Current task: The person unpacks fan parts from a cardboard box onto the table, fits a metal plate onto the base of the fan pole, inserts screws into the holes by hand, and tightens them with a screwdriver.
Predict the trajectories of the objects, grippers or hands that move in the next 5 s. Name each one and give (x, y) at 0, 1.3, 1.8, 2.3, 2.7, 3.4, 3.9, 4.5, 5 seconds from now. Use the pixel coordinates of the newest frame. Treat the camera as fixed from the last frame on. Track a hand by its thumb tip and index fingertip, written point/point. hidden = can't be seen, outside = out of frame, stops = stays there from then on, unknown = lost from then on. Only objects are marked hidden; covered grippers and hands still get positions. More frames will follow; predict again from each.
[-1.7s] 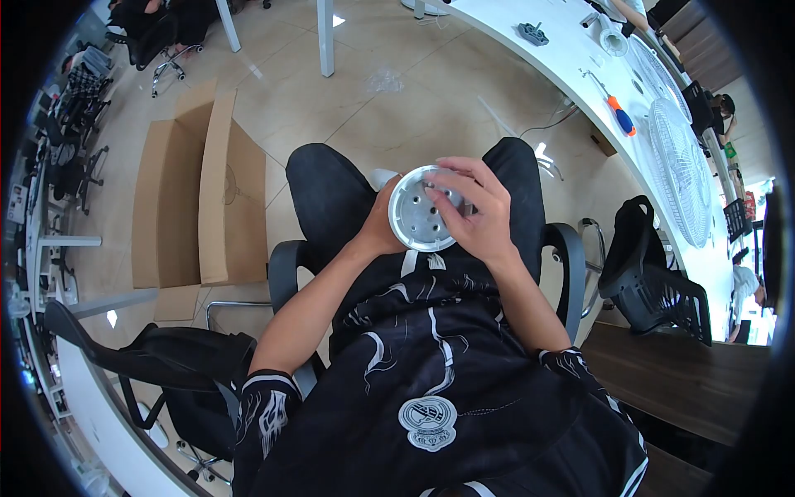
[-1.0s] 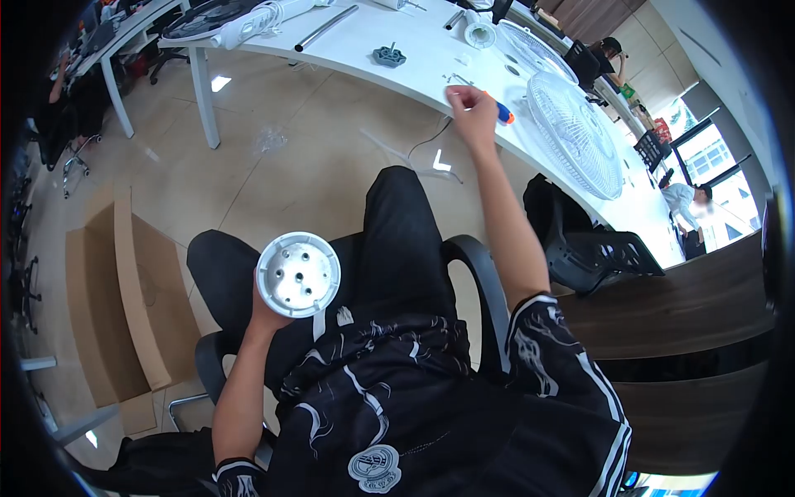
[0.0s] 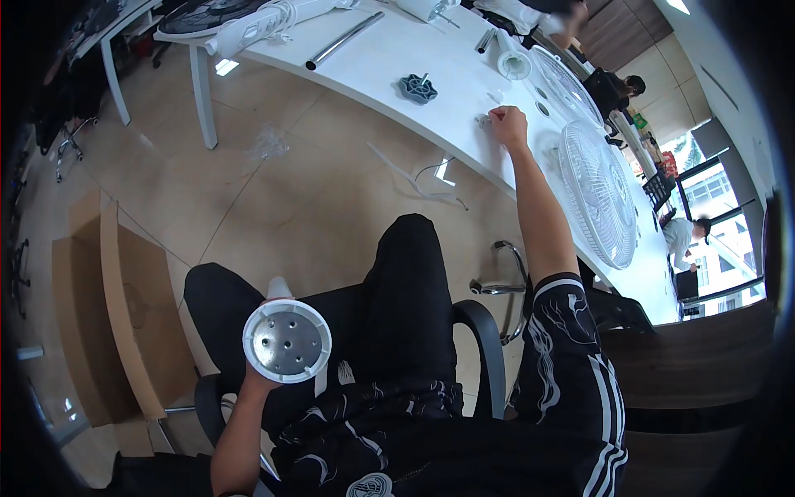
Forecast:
white fan pole with round metal base plate: (287, 340) (292, 340) (296, 367) (294, 363) stops
small silver screw: (489, 117) (355, 344) (316, 394) (315, 402) (315, 405) (313, 408) (313, 403) (312, 400) (317, 398)
small silver screw: hidden (298, 317) (285, 347) (281, 342) stops
left hand: (307, 365)/(284, 313) (314, 368)/(285, 325) (315, 387)/(285, 349) (314, 384)/(281, 343) (314, 385)/(284, 340) (316, 385)/(289, 339) (315, 384)/(285, 340) (317, 387)/(284, 342) (315, 382)/(278, 338)
right hand: (491, 115)/(492, 114) (358, 341)/(357, 335) (327, 395)/(322, 394) (328, 398)/(316, 396) (328, 402)/(311, 399) (327, 406)/(307, 399) (325, 403)/(312, 397) (319, 404)/(324, 398) (325, 401)/(326, 397)

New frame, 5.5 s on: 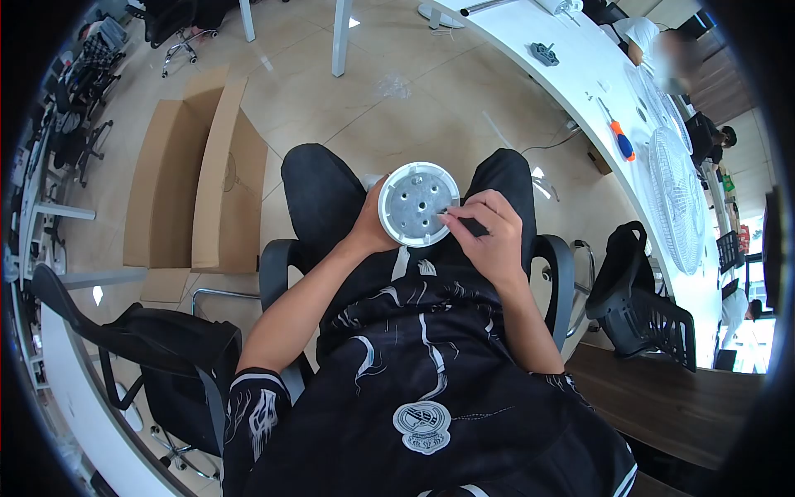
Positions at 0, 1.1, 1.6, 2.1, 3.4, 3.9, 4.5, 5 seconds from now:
white fan pole with round metal base plate: (419, 204) (423, 211) (421, 210) (405, 212) hidden hidden (387, 193) (410, 174)
small silver screw: (442, 212) (442, 216) (452, 215) (449, 215) (445, 162) (427, 181) (411, 196) (435, 176)
small silver screw: hidden hidden hidden hidden hidden hidden (618, 82) (436, 171)
small silver screw: (416, 180) (423, 188) hidden hidden hidden hidden hidden (398, 152)
left hand: (424, 237)/(412, 178) (428, 241)/(422, 186) (433, 235)/(427, 195) (413, 241)/(403, 189) unknown
right hand: (449, 220)/(457, 209) (452, 220)/(460, 207) (458, 224)/(469, 215) (449, 222)/(467, 216) (446, 168)/(459, 161) (618, 110)/(621, 112) (620, 84)/(617, 87) (446, 179)/(446, 168)

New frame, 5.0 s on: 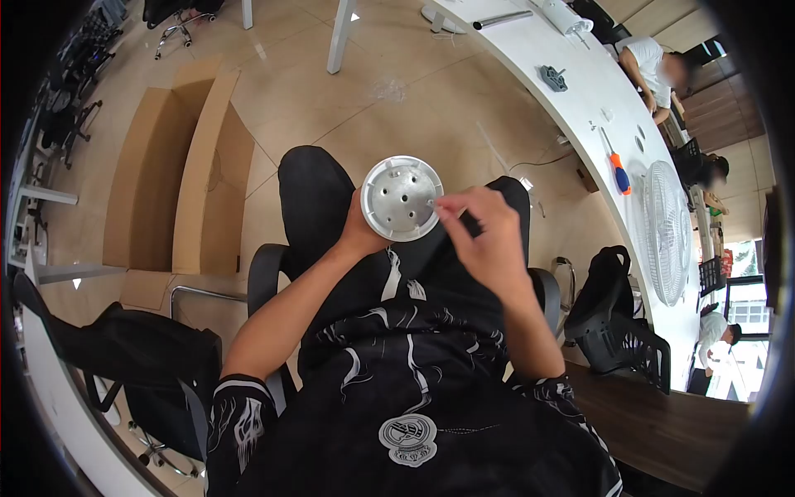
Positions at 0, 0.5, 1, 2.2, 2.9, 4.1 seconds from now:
white fan pole with round metal base plate: (402, 199) (413, 214) (408, 211) (413, 210) (414, 211) (416, 216)
small silver screw: (434, 205) (395, 241) (385, 240) (390, 237) (394, 236) hidden
small silver screw: (393, 174) (408, 189) (405, 185) (408, 186) (408, 186) hidden
left hand: (418, 224)/(407, 186) (420, 243)/(413, 198) (416, 238)/(411, 198) (419, 237)/(413, 196) (420, 240)/(413, 195) (430, 242)/(427, 204)
right hand: (444, 214)/(444, 204) (411, 255)/(406, 244) (396, 249)/(398, 242) (398, 252)/(405, 242) (399, 249)/(410, 244) (439, 228)/(457, 219)

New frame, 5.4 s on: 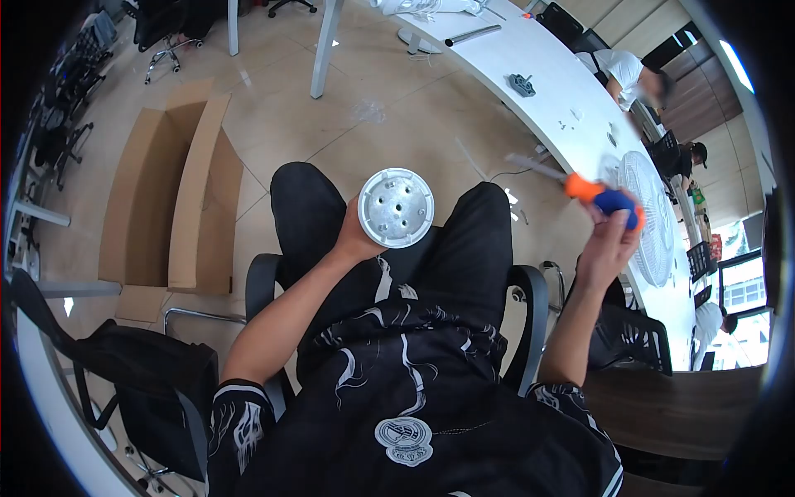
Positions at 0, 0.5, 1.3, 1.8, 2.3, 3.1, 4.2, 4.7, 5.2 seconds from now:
orange and blue screwdriver: (591, 194) (505, 231) (499, 226) (502, 228) (501, 229) (483, 215) (493, 219) (482, 214) (474, 210)
right hand: (619, 206)/(617, 188) (516, 246)/(536, 216) (506, 242)/(526, 212) (510, 243)/(530, 213) (508, 245)/(527, 214) (485, 220)/(517, 183) (512, 226)/(525, 202) (496, 199)/(517, 178) (486, 208)/(502, 188)

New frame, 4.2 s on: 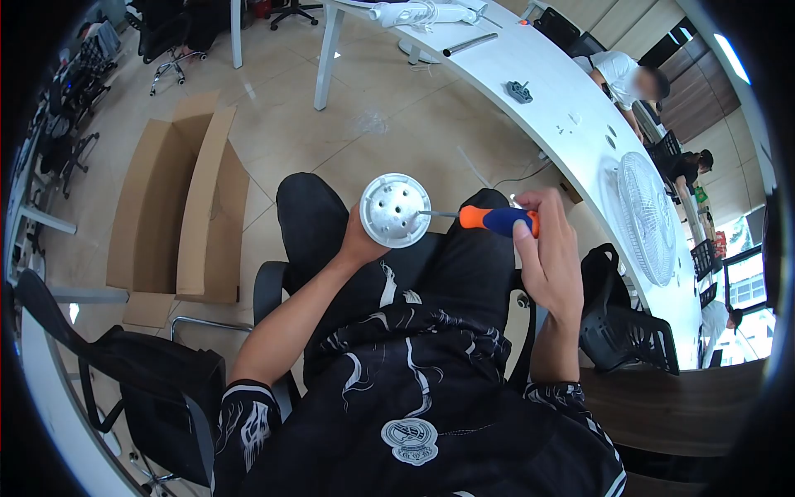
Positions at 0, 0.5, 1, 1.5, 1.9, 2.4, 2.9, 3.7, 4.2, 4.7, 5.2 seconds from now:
orange and blue screwdriver: (487, 219) (473, 211) (471, 209) (470, 211) (471, 217) (472, 198) (459, 196) (433, 192) (438, 181) (427, 181) (430, 182)
right hand: (508, 226)/(519, 203) (489, 199)/(509, 179) (479, 208)/(495, 189) (484, 211)/(493, 188) (484, 235)/(494, 204) (494, 218)/(503, 191) (481, 217)/(484, 190) (439, 208)/(451, 173) (449, 183)/(458, 147) (439, 187)/(452, 152) (445, 183)/(454, 149)

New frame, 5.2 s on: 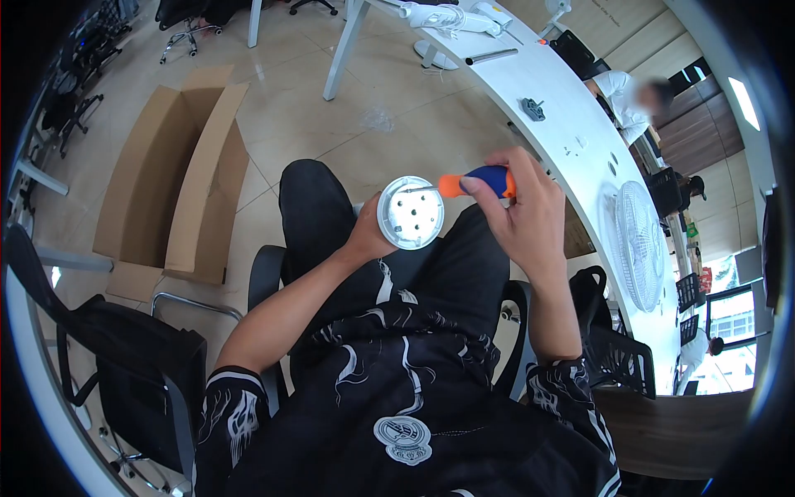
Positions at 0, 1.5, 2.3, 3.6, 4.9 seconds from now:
orange and blue screwdriver: (462, 185) (456, 186) (460, 185) (450, 185) (458, 238)
right hand: (476, 189)/(489, 158) (464, 193)/(487, 159) (467, 181)/(492, 154) (459, 196)/(475, 161) (471, 259)/(484, 226)

